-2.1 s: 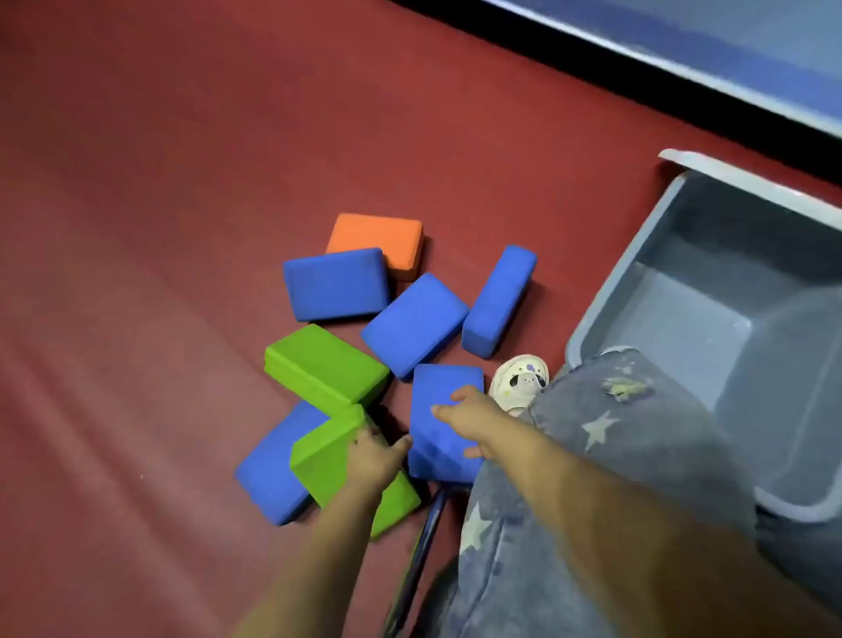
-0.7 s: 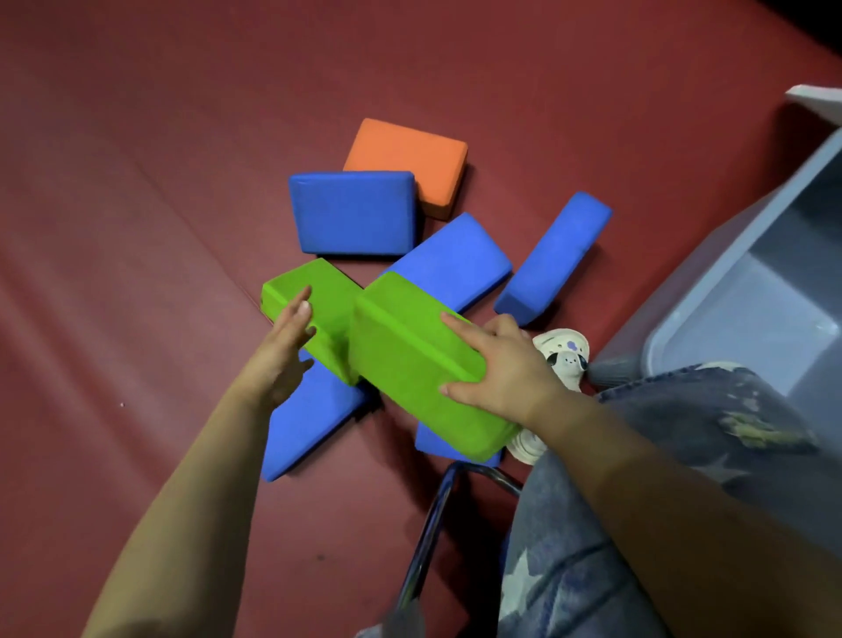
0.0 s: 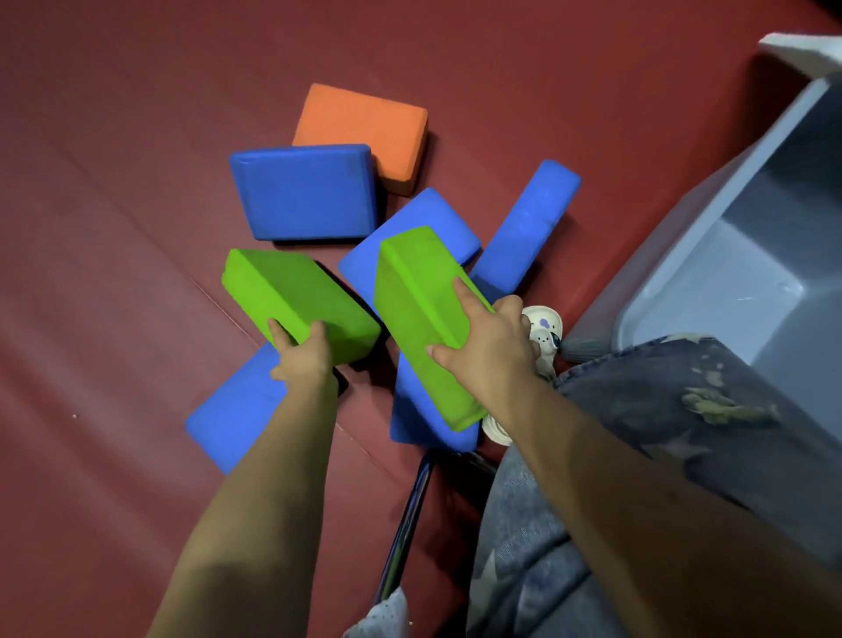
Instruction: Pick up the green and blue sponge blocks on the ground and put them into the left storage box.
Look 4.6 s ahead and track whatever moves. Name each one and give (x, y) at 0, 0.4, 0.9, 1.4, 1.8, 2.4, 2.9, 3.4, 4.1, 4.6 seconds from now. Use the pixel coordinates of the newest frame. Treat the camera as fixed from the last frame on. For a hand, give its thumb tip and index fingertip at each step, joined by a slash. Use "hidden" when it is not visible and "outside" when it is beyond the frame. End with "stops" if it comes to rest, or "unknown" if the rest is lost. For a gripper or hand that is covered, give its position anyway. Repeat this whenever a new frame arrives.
green sponge block: (432, 325) (530, 181) outside (805, 350) stops
green sponge block: (299, 304) (395, 234) (765, 276) (786, 261) stops
blue sponge block: (526, 229) (526, 229) (526, 229) (526, 229) (526, 229) (529, 225) (496, 228) (503, 240) (611, 189) outside
blue sponge block: (428, 414) (428, 414) (428, 414) (428, 414) (428, 414) (428, 414) (428, 414) (454, 374) (482, 341) outside
left hand: (317, 325)/(267, 325) (401, 301)/(328, 253) outside (581, 236)/(553, 248) (477, 301)/(436, 293) (519, 281)/(493, 227) (455, 269)/(460, 270) (450, 348)/(419, 354) (468, 347)/(441, 296) outside
right hand: (427, 340)/(461, 271) (557, 229)/(660, 125) outside (694, 248)/(701, 202) (516, 265)/(534, 241) (566, 249)/(572, 255) (544, 226)/(558, 223) (528, 272)/(538, 214) (637, 194)/(673, 129) outside

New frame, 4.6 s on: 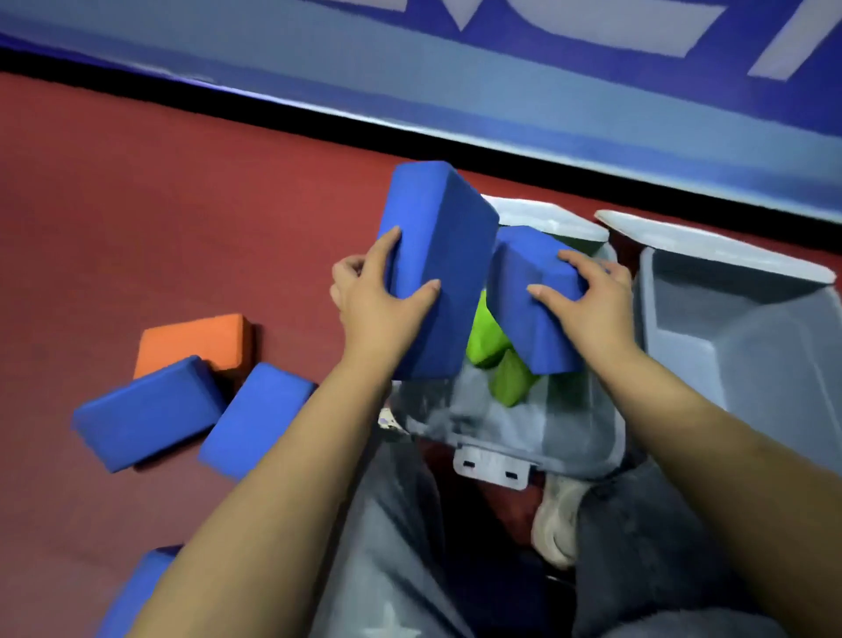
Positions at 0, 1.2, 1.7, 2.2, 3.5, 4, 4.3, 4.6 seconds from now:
blue sponge block: (535, 296) (469, 606) (466, 573) (467, 506) (284, 360) (279, 319) (348, 260) (540, 261)
blue sponge block: (437, 267) (461, 351) (459, 344) stops
blue sponge block: (257, 420) (257, 420) (257, 420) (257, 420) (257, 438) (262, 388) (280, 307) (421, 270)
left hand: (434, 281)/(397, 229) (466, 418)/(455, 401) (475, 400)/(461, 375) (406, 361)/(387, 325) (246, 438)/(240, 456) (256, 381)/(219, 381) (264, 322)/(215, 299) (417, 289)/(379, 241)
right hand: (530, 288)/(556, 253) (481, 610)/(454, 542) (467, 578)/(442, 510) (454, 497)/(433, 397) (288, 387)/(286, 339) (288, 342)/(302, 288) (364, 286)/(395, 221) (529, 280)/(579, 217)

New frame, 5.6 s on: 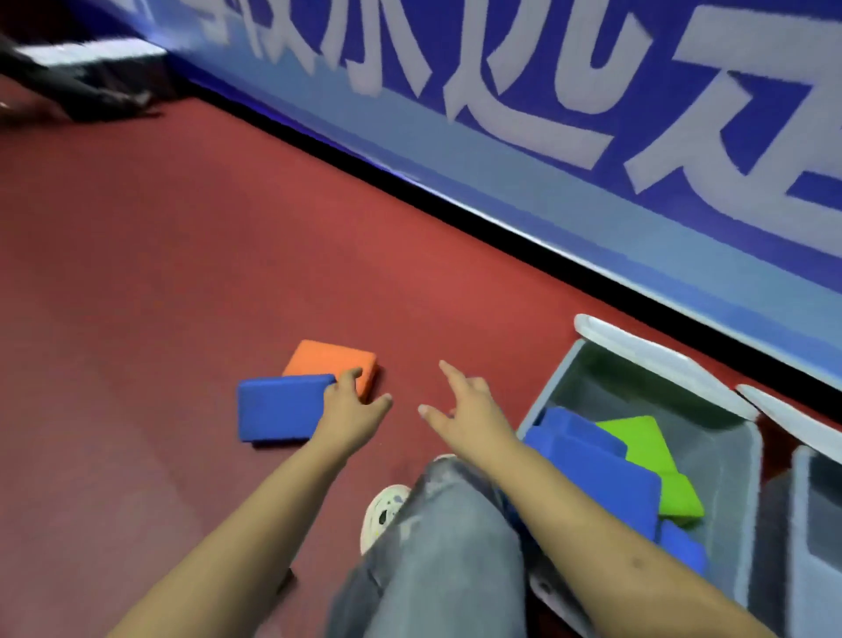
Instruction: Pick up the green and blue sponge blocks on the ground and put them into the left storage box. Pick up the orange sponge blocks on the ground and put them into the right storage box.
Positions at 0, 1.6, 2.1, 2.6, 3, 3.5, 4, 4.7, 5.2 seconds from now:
blue sponge block: hidden (300, 436) (355, 396) (359, 410) (417, 355) (785, 386) (721, 463) (692, 416) (692, 416)
blue sponge block: (283, 408) (283, 408) (286, 411) (281, 450) (292, 413) (605, 362) (644, 368) (631, 395) (631, 395)
left hand: (389, 395)/(360, 369) (288, 432)/(282, 403) (319, 398)/(310, 358) (308, 438)/(284, 407) (309, 401)/(271, 387) (645, 385)/(595, 323) (676, 415)/(665, 346) (519, 378)/(508, 360) (382, 399)/(363, 375)
right hand: (418, 408)/(440, 360) (312, 439)/(323, 389) (358, 383)/(390, 366) (352, 387)/(379, 364) (405, 351)/(437, 314) (803, 409)/outside (762, 478)/(814, 456) (565, 392)/(574, 361) (411, 386)/(418, 372)

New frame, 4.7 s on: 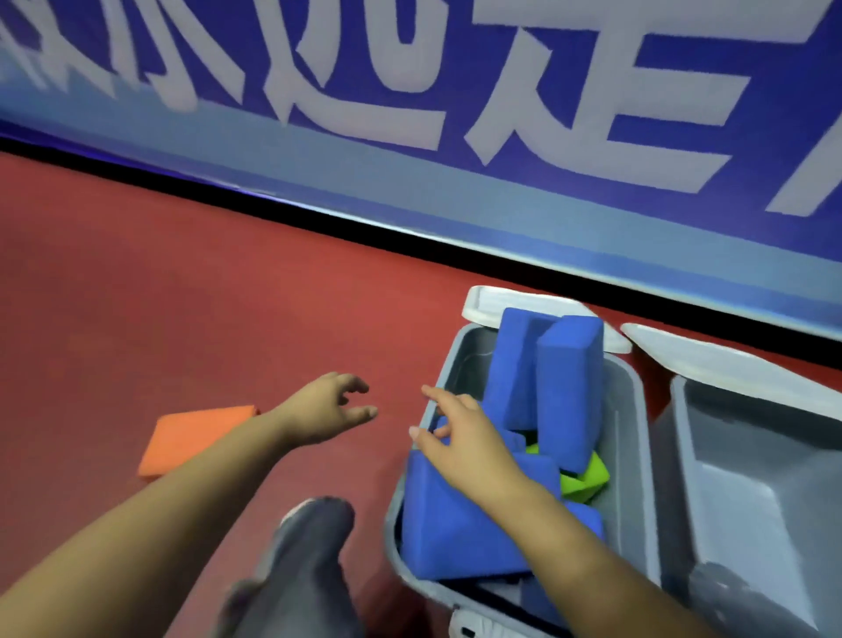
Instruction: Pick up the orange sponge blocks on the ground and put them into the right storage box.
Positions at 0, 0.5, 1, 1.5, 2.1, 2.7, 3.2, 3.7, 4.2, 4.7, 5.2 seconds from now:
orange sponge block: (195, 438) (195, 438) (198, 442) (152, 529) (256, 402) outside outside outside (799, 494) (402, 354) (470, 336)
orange sponge block: hidden hidden hidden hidden hidden outside outside outside outside (649, 474) (598, 518)
left hand: (373, 411)/(364, 390) (260, 464)/(234, 441) (260, 468)/(218, 453) (159, 567)/(159, 553) (252, 434)/(190, 404) outside outside outside outside (457, 441)/(377, 377) (492, 428)/(463, 339)
right hand: (411, 423)/(419, 380) (281, 443)/(291, 421) (283, 467)/(305, 450) (187, 549)/(187, 515) (311, 455)/(321, 423) outside outside outside outside (614, 548)/(667, 457) (569, 581)/(648, 523)

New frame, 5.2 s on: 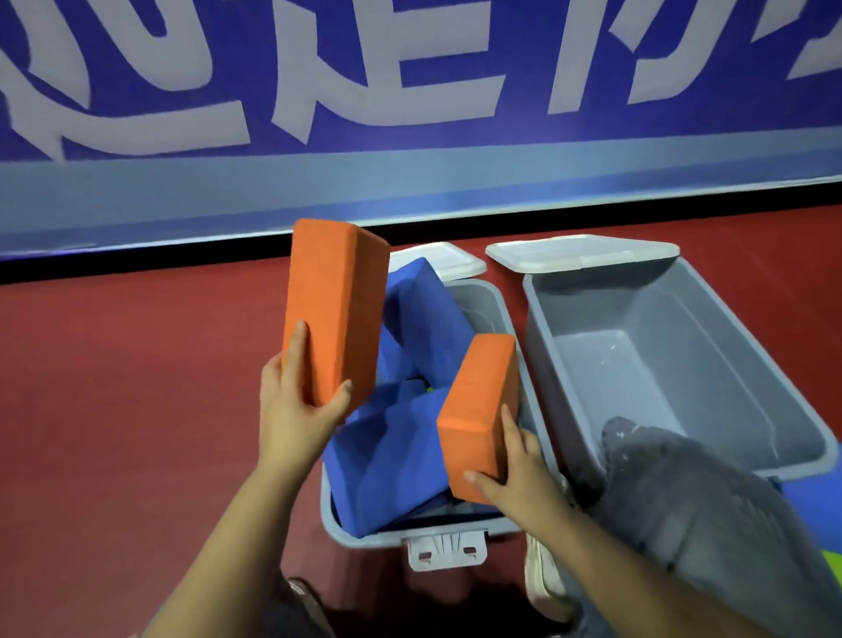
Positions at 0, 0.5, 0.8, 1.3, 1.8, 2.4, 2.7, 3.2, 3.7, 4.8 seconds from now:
orange sponge block: (335, 313) (411, 341) (403, 357) stops
orange sponge block: (479, 414) (505, 429) (504, 386) stops
orange sponge block: hidden hidden hidden outside outside outside (811, 613) (839, 451) (685, 423) (683, 361)
green sponge block: outside outside outside outside outside outside outside outside (774, 416) (812, 431)
left hand: (350, 386)/(296, 322) (408, 402)/(407, 362) (604, 386)/(605, 334) outside/(822, 603) outside/(784, 589) (819, 584)/(761, 552) outside/(807, 557) outside/(815, 413) (754, 405)/(677, 376) outside
right hand: (465, 473)/(508, 400) (486, 426)/(533, 374) (641, 394)/(669, 359) outside outside outside outside outside (810, 455)/outside outside/(827, 632)

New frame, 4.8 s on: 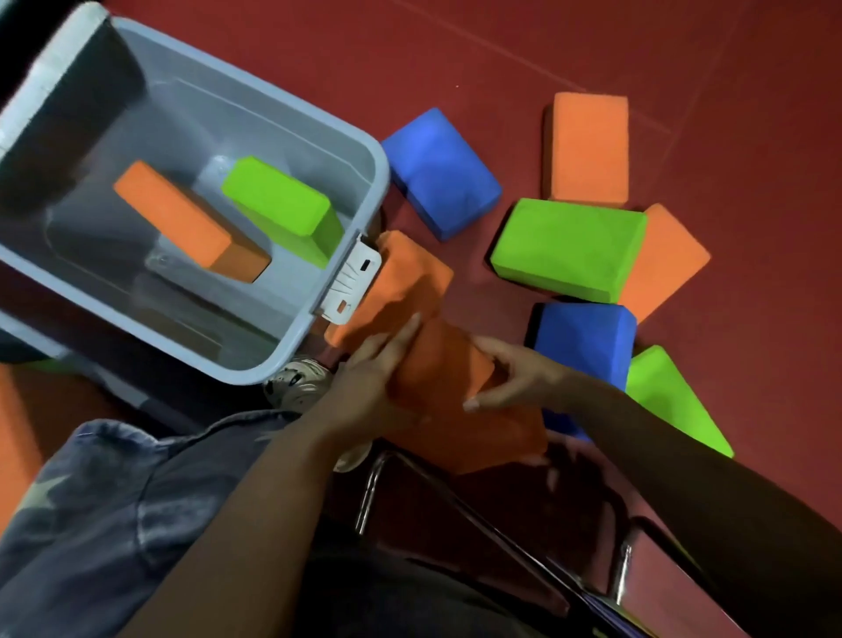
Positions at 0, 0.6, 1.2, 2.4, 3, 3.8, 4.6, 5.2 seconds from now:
orange sponge block: (454, 392) (439, 373) (360, 310) (216, 287) stops
blue sponge block: (583, 355) (576, 367) (504, 303) (252, 181) stops
orange sponge block: (397, 287) (397, 287) (397, 287) (397, 287) (383, 290) (437, 330) (439, 292) outside
green sponge block: (570, 249) (570, 249) (570, 249) (570, 249) (570, 249) (570, 249) (547, 251) (427, 126)
left hand: (431, 425)/(416, 308) (420, 389)/(388, 298) (425, 336)/(331, 298) (312, 304)/(329, 305) (312, 298)/(327, 304) (430, 333)/(385, 313) (427, 336)/(389, 288) (132, 256)/outside
right hand: (459, 408)/(440, 342) (560, 411)/(613, 397) (492, 321)/(558, 287) (409, 348)/(396, 366) (386, 325)/(399, 340) (474, 371)/(449, 372) (559, 259)/(594, 277) (473, 148)/(489, 167)

